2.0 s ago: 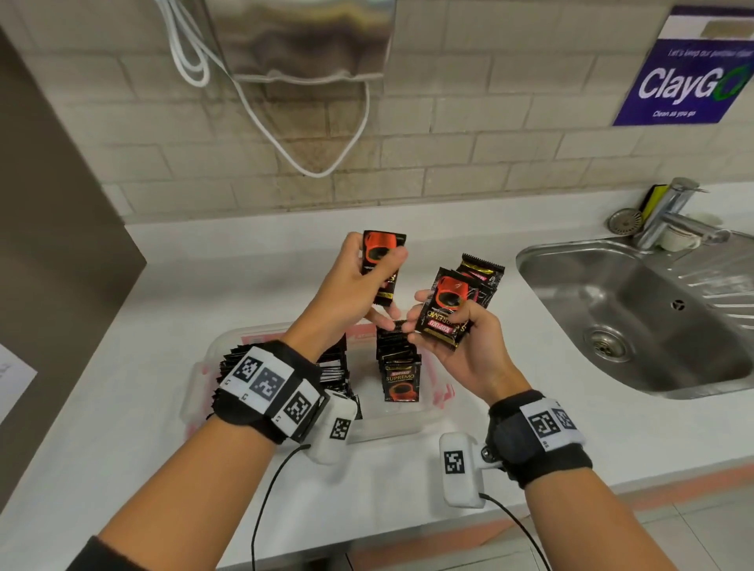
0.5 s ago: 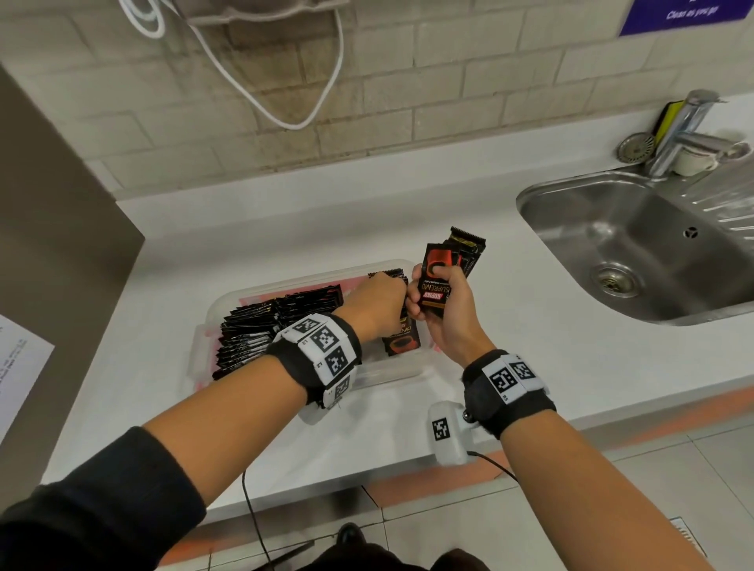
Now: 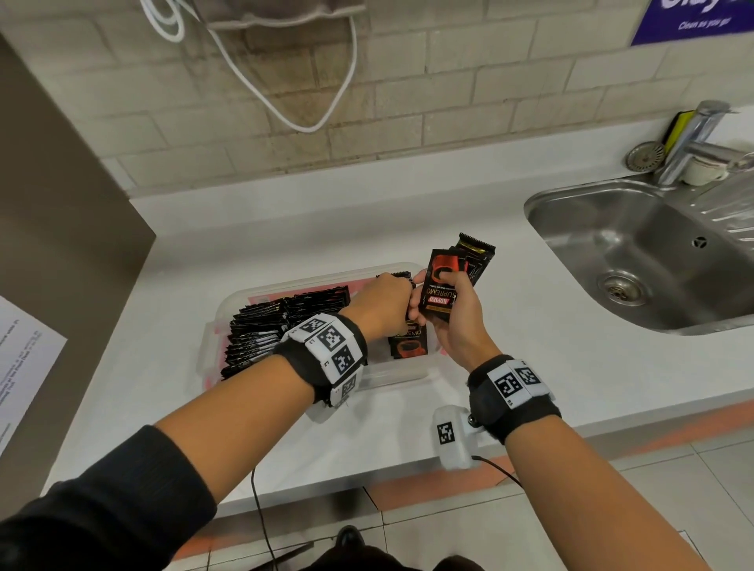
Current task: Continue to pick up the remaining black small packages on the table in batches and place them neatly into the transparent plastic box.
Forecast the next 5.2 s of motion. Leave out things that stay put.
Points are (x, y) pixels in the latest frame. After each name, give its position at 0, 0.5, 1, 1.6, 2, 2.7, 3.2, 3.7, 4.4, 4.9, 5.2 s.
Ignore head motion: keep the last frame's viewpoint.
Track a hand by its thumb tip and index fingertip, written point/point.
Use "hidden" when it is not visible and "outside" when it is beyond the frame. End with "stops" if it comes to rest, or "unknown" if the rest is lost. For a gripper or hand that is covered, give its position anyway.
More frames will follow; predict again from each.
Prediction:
bunch of black coffee sachets: (455, 274) (445, 276) (452, 269) (442, 266) (440, 253) (455, 260) (446, 273) (450, 267) (453, 256) (459, 263) (453, 269)
black and red coffee sachet: (441, 284) (430, 286) (400, 271) (393, 291) (386, 300) (406, 334) (405, 342) (405, 342) (405, 342) hidden hidden
black and red coffee sachet: hidden hidden hidden hidden hidden (443, 270) (428, 287) (409, 282) (401, 308) (403, 334) (410, 338)
black and red coffee sachet: hidden hidden hidden hidden hidden hidden hidden hidden (441, 268) (446, 276) (441, 286)
left hand: (403, 322)/(408, 320) (396, 260)/(408, 258) (399, 257)/(397, 244) (392, 296)/(411, 275) (401, 287)/(398, 287) (395, 335)/(394, 319) (391, 321)/(384, 292) (411, 274)/(403, 259) (404, 297)/(408, 287) (382, 333)/(388, 315) (398, 346)/(393, 317)
right hand: (438, 275)/(417, 283) (424, 278)/(401, 287) (409, 274)/(404, 268) (399, 286)/(403, 279) (397, 273)/(406, 275) (432, 275)/(414, 272) (415, 290)/(411, 281) (401, 291)/(399, 269) (409, 272)/(413, 274) (431, 278)/(425, 276) (429, 289)/(416, 286)

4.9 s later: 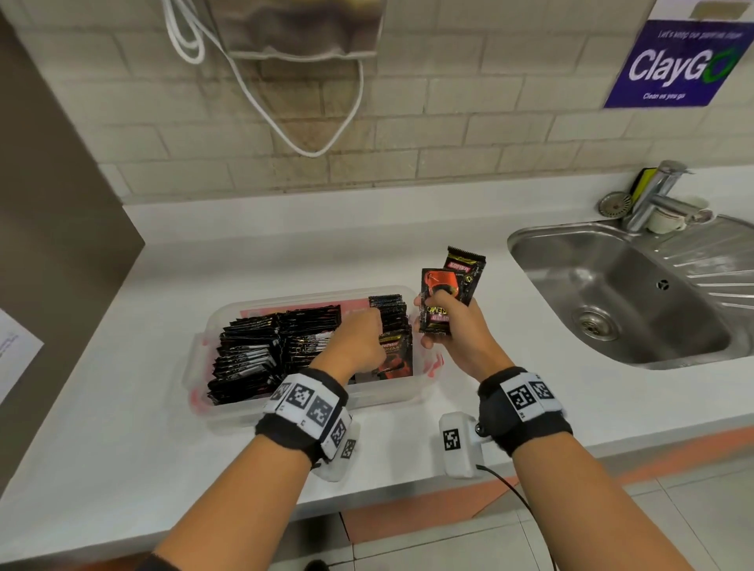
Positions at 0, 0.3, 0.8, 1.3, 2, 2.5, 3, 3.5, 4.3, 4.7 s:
bunch of black coffee sachets: (451, 288) (445, 294) (438, 288) (430, 284) (441, 291) (436, 299) (425, 304) (401, 337) hidden hidden
black and red coffee sachet: (438, 300) (433, 309) (424, 312) (394, 298) (395, 326) (400, 359) (400, 362) (399, 371) hidden hidden
left hand: (373, 353)/(379, 335) (387, 366)/(384, 338) (398, 300)/(395, 278) (383, 296)/(391, 260) (393, 312)/(390, 300) (388, 353)/(389, 340) (388, 366)/(386, 341) (379, 359)/(382, 334) (379, 292)/(362, 305) (367, 291)/(382, 302)
right hand: (424, 302)/(419, 300) (421, 312)/(409, 309) (413, 320)/(404, 310) (406, 301)/(406, 295) (435, 306)/(436, 292) (439, 320)/(433, 308) (423, 324)/(423, 304) (411, 342)/(410, 326) (382, 376)/(381, 292) (385, 381)/(377, 296)

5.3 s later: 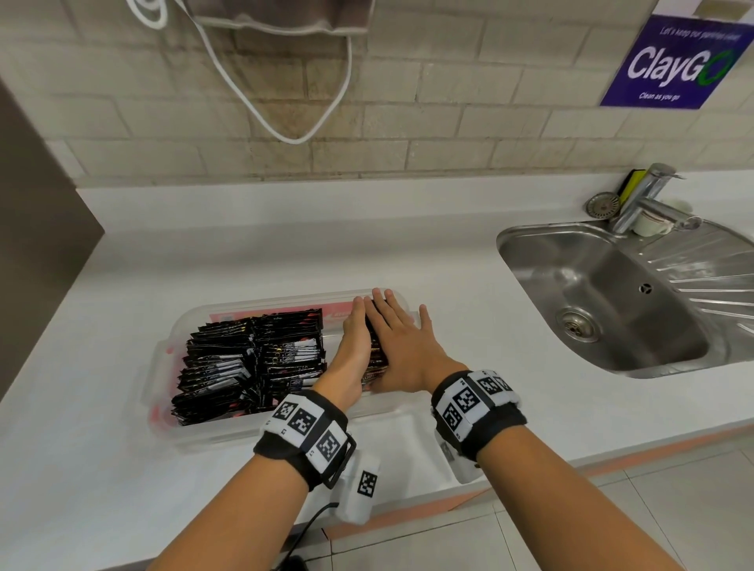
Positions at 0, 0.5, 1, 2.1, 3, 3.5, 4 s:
left hand: (359, 295)/(365, 310) (359, 296)/(365, 307) (358, 295)/(362, 302) (356, 295)/(364, 305) (333, 341)/(344, 325) (285, 405)/(294, 381) (284, 398)/(289, 381)
right hand: (368, 386)/(368, 298) (366, 380)/(369, 297) (360, 379)/(368, 296) (372, 357)/(368, 299) (340, 363)/(336, 335) (306, 401)/(312, 373) (304, 397)/(310, 384)

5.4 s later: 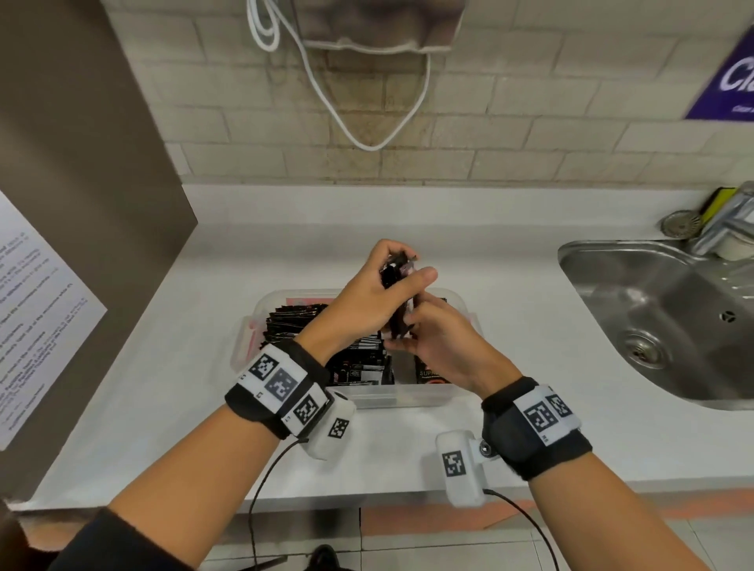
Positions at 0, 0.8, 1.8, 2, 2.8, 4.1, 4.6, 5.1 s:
bunch of black coffee sachets: (398, 297) (471, 315) (486, 311) (481, 313) (495, 314) (485, 316) (492, 323) (478, 328)
black and red coffee sachet: hidden (454, 314) (441, 367) (441, 368) (441, 368) hidden hidden hidden
black and red coffee sachet: hidden hidden (474, 315) (468, 315) (451, 313) (444, 373) (444, 373) hidden
black and red coffee sachet: hidden hidden hidden hidden hidden (459, 325) (439, 341) (442, 365)
left hand: (430, 270)/(419, 256) (452, 300)/(453, 276) (427, 372)/(426, 344) (430, 377)/(424, 338) (433, 295)/(438, 287) (438, 328)/(436, 303) (430, 322)/(432, 315) (435, 378)/(434, 371)
right hand: (400, 316)/(379, 288) (454, 323)/(446, 307) (458, 318)/(451, 311) (454, 319)/(449, 309) (483, 292)/(449, 304) (454, 317)/(449, 312) (486, 308)/(469, 317) (469, 320)/(462, 308)

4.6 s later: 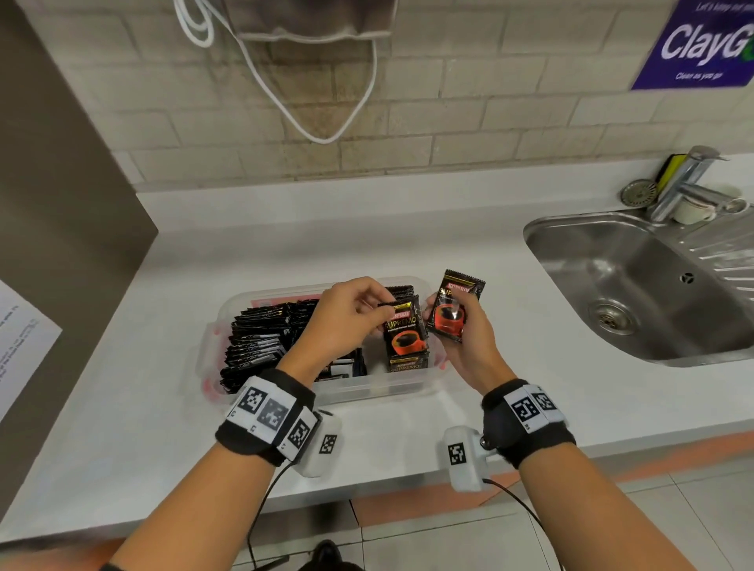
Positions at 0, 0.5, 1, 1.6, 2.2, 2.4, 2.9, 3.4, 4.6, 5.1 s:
bunch of black coffee sachets: (455, 305) (442, 311) (438, 312) (436, 313) (435, 313) (436, 312) (437, 314) (432, 315) (411, 343) hidden
black and red coffee sachet: (403, 328) (410, 351) (407, 357) hidden hidden hidden hidden hidden hidden hidden
left hand: (392, 310)/(394, 303) (404, 365)/(402, 358) (393, 365)/(392, 353) (420, 361)/(395, 346) (421, 365)/(394, 337) (421, 371)/(397, 338) (422, 363)/(394, 336) (426, 362)/(393, 332) (386, 356)/(390, 341) (384, 335)/(381, 332)
right hand: (448, 291)/(430, 301) (434, 304)/(426, 293) (429, 308)/(432, 293) (426, 308)/(429, 295) (426, 308)/(428, 296) (427, 309)/(428, 296) (437, 314)/(424, 300) (432, 316)/(421, 298) (418, 336)/(413, 321) (406, 351)/(392, 314)

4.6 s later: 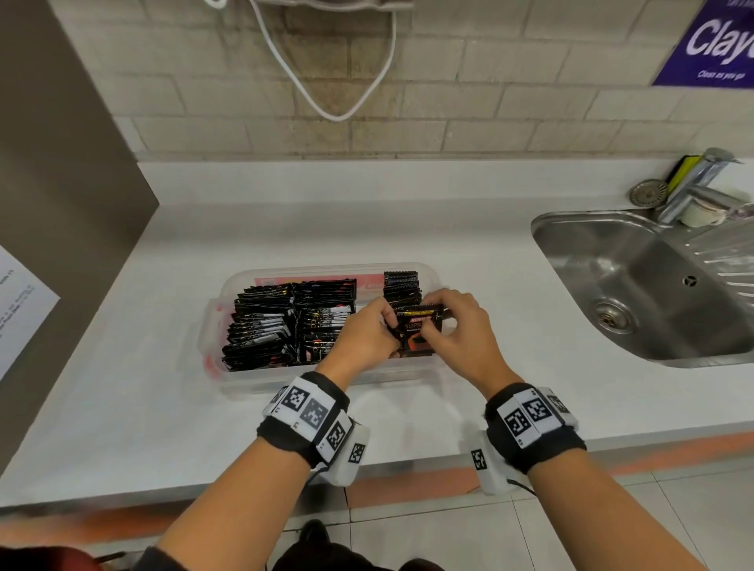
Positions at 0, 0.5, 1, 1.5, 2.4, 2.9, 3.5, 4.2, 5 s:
bunch of black coffee sachets: hidden hidden hidden hidden hidden (322, 327) (322, 327) (322, 327) (323, 307)
left hand: (390, 342)/(396, 327) (389, 320)/(387, 317) (383, 259)/(389, 270) (382, 262)/(400, 271) (392, 256)/(387, 265) (332, 339)/(341, 309) (314, 329)/(330, 322) (319, 329)/(328, 321) (323, 320)/(329, 283)
right hand: (425, 323)/(420, 307) (412, 337)/(399, 299) (386, 312)/(395, 276) (385, 306)/(395, 272) (384, 302)/(394, 266) (335, 344)/(341, 293) (338, 333)/(341, 321) (347, 331)/(339, 325) (352, 312)/(343, 308)

